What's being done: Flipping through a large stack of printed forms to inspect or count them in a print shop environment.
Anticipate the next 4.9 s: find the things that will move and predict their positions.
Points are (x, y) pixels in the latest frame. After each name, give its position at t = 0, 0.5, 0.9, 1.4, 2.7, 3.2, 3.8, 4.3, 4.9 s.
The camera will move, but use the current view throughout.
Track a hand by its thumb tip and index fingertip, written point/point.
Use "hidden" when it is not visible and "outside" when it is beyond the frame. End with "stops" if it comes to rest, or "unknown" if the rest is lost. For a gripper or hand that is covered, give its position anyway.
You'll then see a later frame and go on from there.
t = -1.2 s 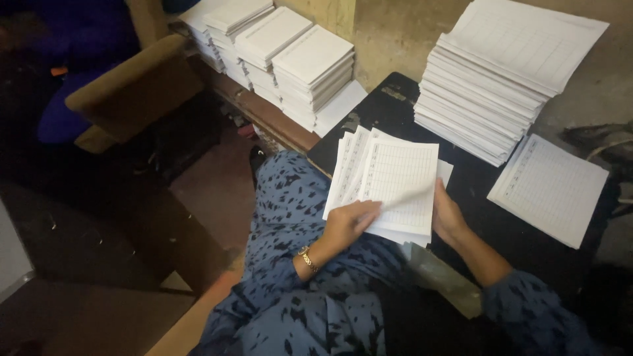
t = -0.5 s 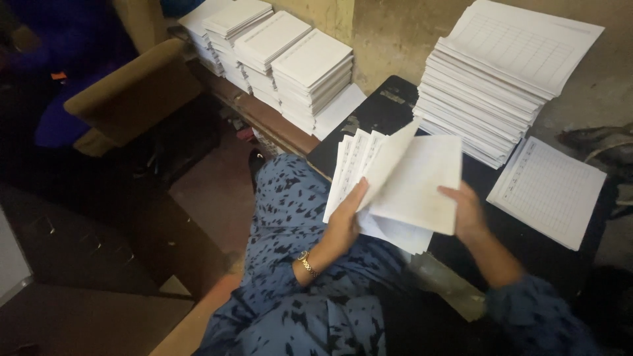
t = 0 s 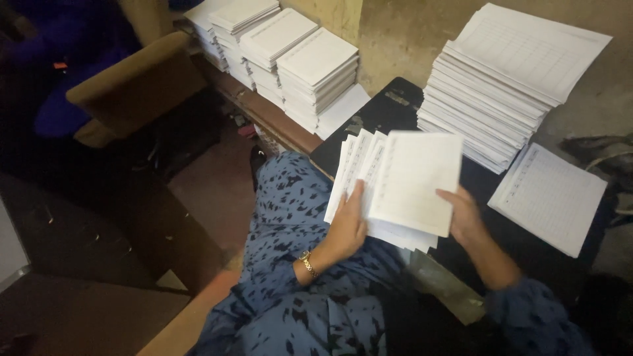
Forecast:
bundle of printed forms: (396, 186) (392, 190) (392, 191) (395, 190) (397, 186) (395, 193) (391, 192) (397, 194) (373, 212)
left hand: (360, 222)/(362, 183) (387, 234)/(389, 210) (381, 218)/(385, 213) (355, 207)/(359, 209) (377, 217)/(352, 189) (371, 217)/(377, 210) (375, 180)/(347, 159) (383, 185)/(366, 169) (371, 204)/(358, 202)
right hand: (435, 190)/(440, 179) (421, 198)/(426, 186) (436, 186)/(425, 188) (432, 193)/(435, 185) (437, 185)/(434, 190) (428, 191)/(431, 195) (401, 218)/(430, 191) (394, 217)/(424, 185) (384, 226)/(411, 192)

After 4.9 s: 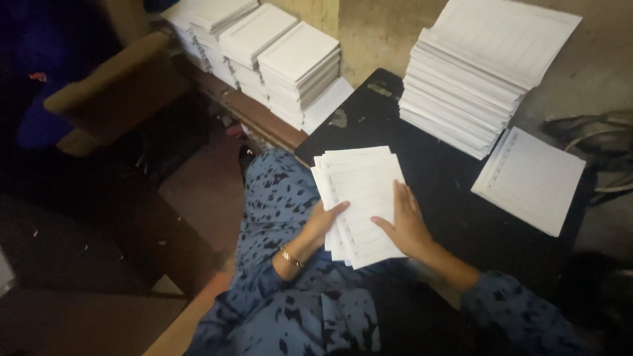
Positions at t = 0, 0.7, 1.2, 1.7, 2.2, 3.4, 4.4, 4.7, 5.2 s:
bundle of printed forms: (361, 205) (426, 153) (422, 154) (414, 160) (422, 151) (422, 150) (426, 151) stops
left hand: (357, 197)/(345, 196) (398, 165)/(368, 117) (404, 184)/(373, 126) (399, 174)/(373, 137) (392, 159)/(369, 123) (354, 133)/(380, 105) (347, 148)/(371, 117) (357, 155)/(375, 120) (367, 160)/(374, 108)
right hand: (372, 218)/(397, 182) (453, 164)/(485, 137) (443, 180)/(471, 153) (442, 176)/(461, 155) (432, 167)/(480, 148) (437, 180)/(452, 160) stops

